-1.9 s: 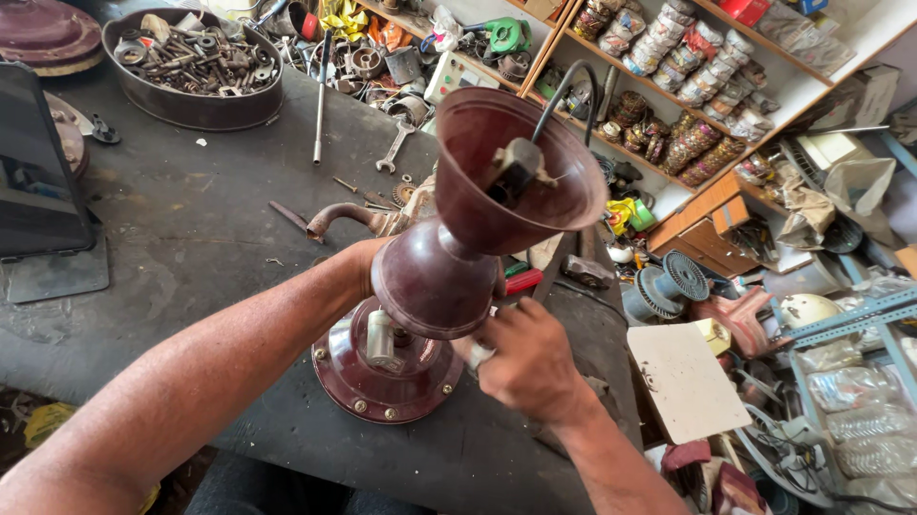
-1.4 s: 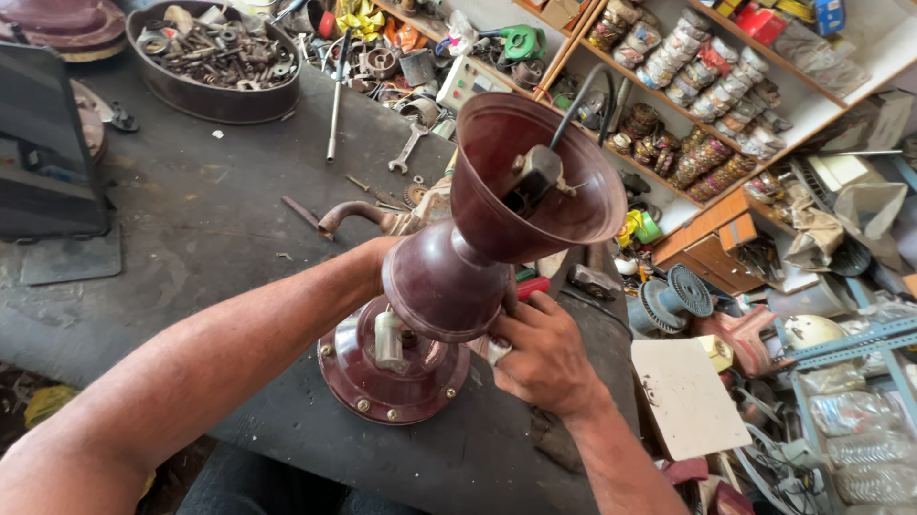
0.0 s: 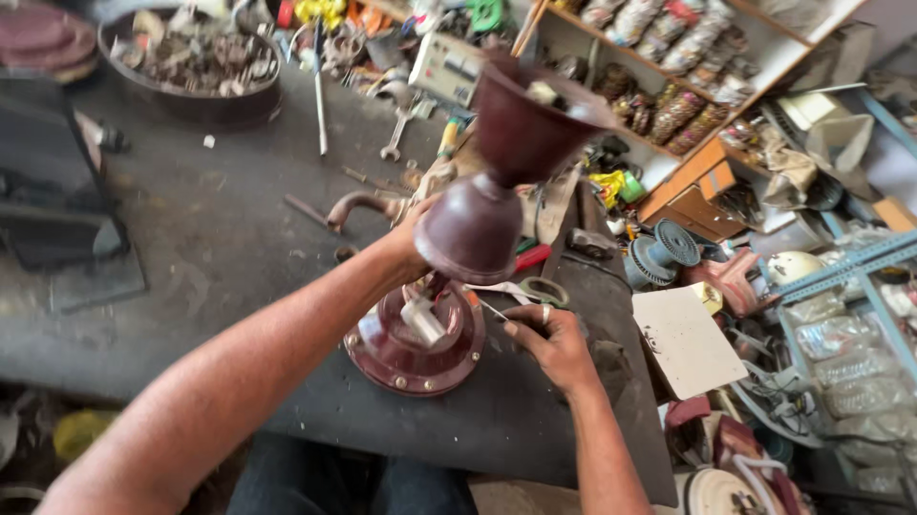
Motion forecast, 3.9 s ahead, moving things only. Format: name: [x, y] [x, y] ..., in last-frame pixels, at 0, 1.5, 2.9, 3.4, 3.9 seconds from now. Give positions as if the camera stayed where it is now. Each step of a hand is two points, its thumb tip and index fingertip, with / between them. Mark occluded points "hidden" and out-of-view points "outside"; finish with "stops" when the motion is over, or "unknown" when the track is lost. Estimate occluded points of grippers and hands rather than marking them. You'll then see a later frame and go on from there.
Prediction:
maroon ceiling fan motor with downrod and canopies: [467, 236] [399, 237] [394, 294] [407, 297] [389, 293]
yellow-handled screwdriver: [496, 312] [522, 331] stops
left hand: [501, 214]/[523, 206] [374, 245]/[389, 237] [355, 307]/[361, 272] [368, 309]/[359, 283] [361, 305]/[348, 277]
right hand: [500, 325]/[499, 308] [414, 306]/[410, 290] [472, 290]/[474, 125] [497, 225]/[504, 201] [461, 216]/[469, 196]

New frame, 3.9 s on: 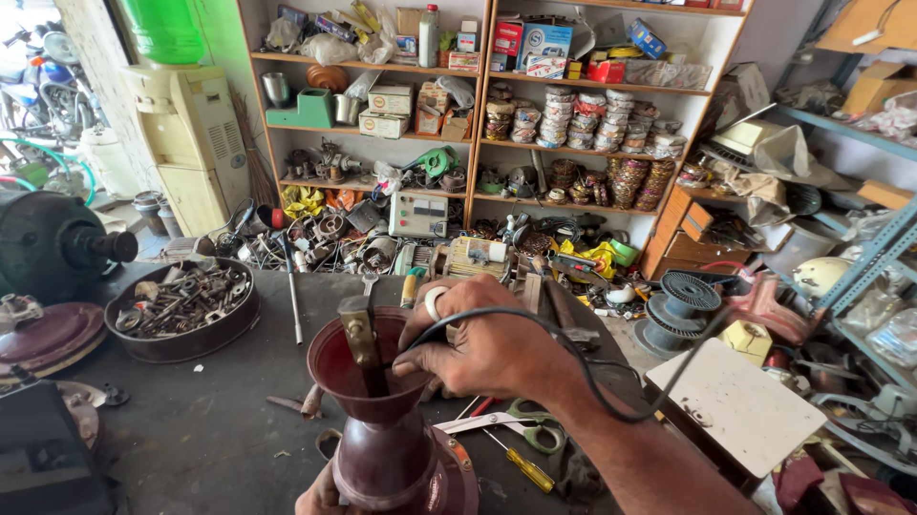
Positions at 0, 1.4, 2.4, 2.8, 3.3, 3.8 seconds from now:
maroon ceiling fan motor with downrod and canopies: [385, 458] [416, 437] [416, 451] [414, 440] [406, 443] [410, 429]
left hand: [374, 473]/[356, 446] [413, 454]/[406, 423] [407, 467]/[398, 442] [407, 457]/[401, 443] [404, 451]/[392, 413] [410, 470]/[399, 448]
right hand: [407, 372]/[410, 351] [406, 339]/[393, 293] [483, 366]/[488, 342] [477, 343]/[475, 332] [425, 366]/[416, 315] [397, 495]/[441, 379]

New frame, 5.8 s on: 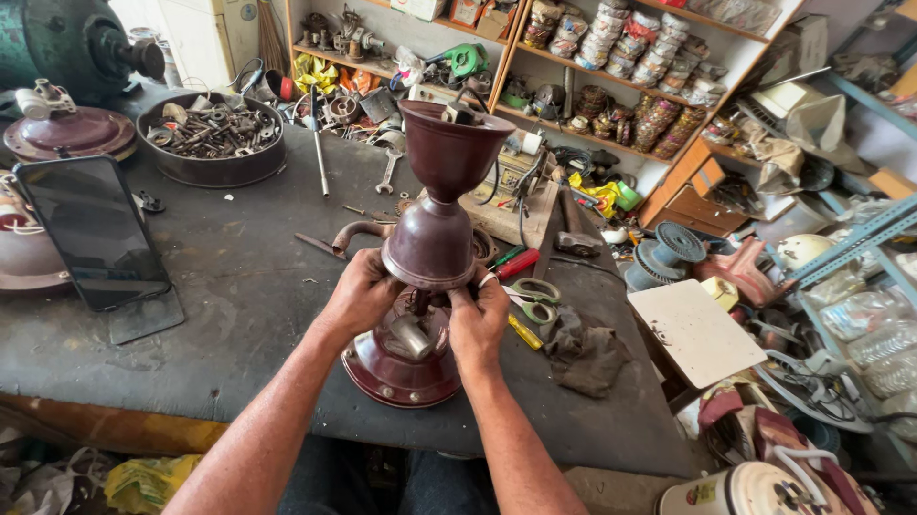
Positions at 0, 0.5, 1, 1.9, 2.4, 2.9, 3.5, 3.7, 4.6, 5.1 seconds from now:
maroon ceiling fan motor with downrod and canopies: [430, 246] [421, 236] [394, 251] [317, 259] [339, 267] [302, 275] [305, 274] [319, 267] [346, 261] [360, 260]
yellow-handled screwdriver: [519, 328] [500, 316] [472, 323] [453, 337] [446, 329] [452, 333] [439, 329] [436, 327] stops
left hand: [417, 270]/[424, 273] [407, 259]/[417, 235] [382, 296]/[392, 288] [324, 299]/[330, 289] [359, 330]/[358, 303] [324, 323]/[328, 315] [304, 322]/[296, 322] [309, 314]/[311, 314] [332, 302]/[335, 298] [341, 301]/[351, 295]
right hand: [446, 275]/[446, 263] [494, 321]/[504, 302] [457, 329]/[455, 308] [431, 352]/[433, 329] [415, 352]/[417, 327] [422, 359]/[426, 337] [404, 359]/[408, 334] [403, 355]/[405, 331] [403, 337]/[405, 346] [406, 341]/[402, 328]

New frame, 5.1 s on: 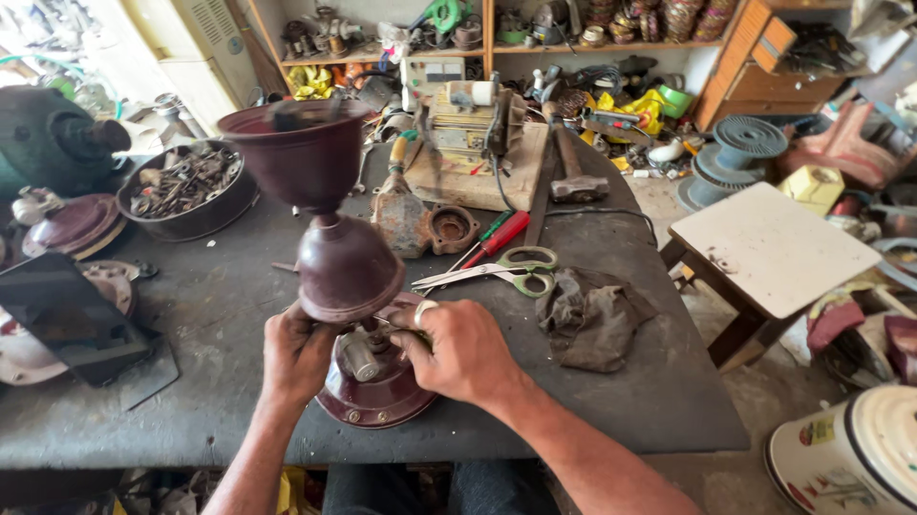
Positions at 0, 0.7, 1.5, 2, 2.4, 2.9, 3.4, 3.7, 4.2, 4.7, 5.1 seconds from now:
maroon ceiling fan motor with downrod and canopies: [347, 269] [384, 262] [404, 248] [410, 233] [427, 212] [428, 200] [432, 185] [431, 184] [417, 190] [408, 195] [412, 201]
yellow-handled screwdriver: [413, 333] [433, 316] [457, 296] [457, 288] [447, 278] [453, 268] [465, 257] [471, 271] [456, 276] [436, 270] [453, 285]
left hand: [339, 314]/[347, 306] [367, 297]/[378, 282] [396, 277]/[404, 268] [405, 248]/[413, 236] [405, 224]/[411, 210] [412, 212]/[423, 202] [420, 207]/[431, 190] [421, 212]/[430, 197] [410, 217]/[423, 203] [400, 223]/[411, 205] [400, 230]/[408, 208]
right hand: [404, 342]/[400, 328] [428, 325]/[427, 314] [444, 309]/[432, 294] [456, 289]/[450, 290] [446, 289]/[434, 275] [445, 281]/[437, 264] [463, 256]/[453, 253] [463, 250]/[447, 264] [441, 257]/[436, 276] [423, 281]/[422, 264] [436, 267]/[426, 293]

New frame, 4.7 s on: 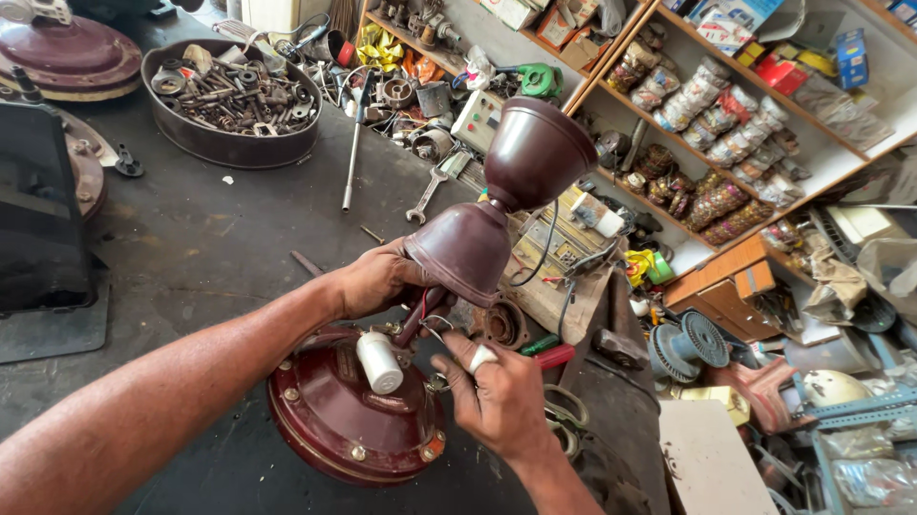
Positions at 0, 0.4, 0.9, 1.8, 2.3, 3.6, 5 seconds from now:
maroon ceiling fan motor with downrod and canopies: [460, 253] [461, 260] [448, 245] [439, 259] [408, 305] [389, 353] [360, 398]
yellow-handled screwdriver: [456, 353] [458, 374] [445, 344] hidden hidden [506, 414] [506, 414]
left hand: [437, 276]/[455, 263] [433, 282]/[451, 264] [425, 273]/[443, 259] [398, 295]/[429, 283] [377, 324]/[399, 320] [353, 407]/[361, 376] [294, 464]/[293, 433]
right hand: [442, 363]/[448, 341] [457, 350]/[426, 367] [440, 358]/[445, 339] [442, 357]/[421, 355] [455, 407]/[455, 376] [479, 210]/[491, 202] [354, 467]/[362, 445]

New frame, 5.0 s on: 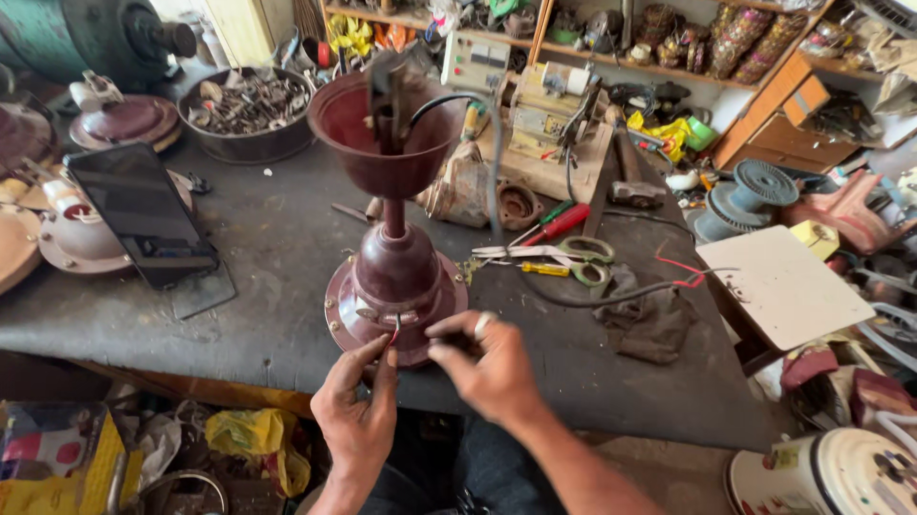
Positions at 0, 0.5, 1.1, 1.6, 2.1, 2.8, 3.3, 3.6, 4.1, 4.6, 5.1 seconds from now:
left hand: [390, 355]/[381, 335] [410, 348]/[408, 331] [428, 326]/[424, 310] [430, 332]/[429, 317] [431, 327]/[405, 309] [443, 329]/[424, 308] [435, 333]/[415, 308] [434, 337]/[415, 315] [437, 338]/[413, 321] [433, 338]/[409, 320] [442, 331]/[422, 301]
right hand: [433, 343]/[433, 327] [418, 354]/[420, 333] [442, 321]/[454, 301] [438, 318]/[436, 305] [443, 314]/[435, 306] [464, 319]/[448, 315] [462, 334]/[444, 324] [457, 323]/[444, 323] [449, 328]/[450, 317] [451, 335]/[449, 308] [451, 314]/[450, 315]

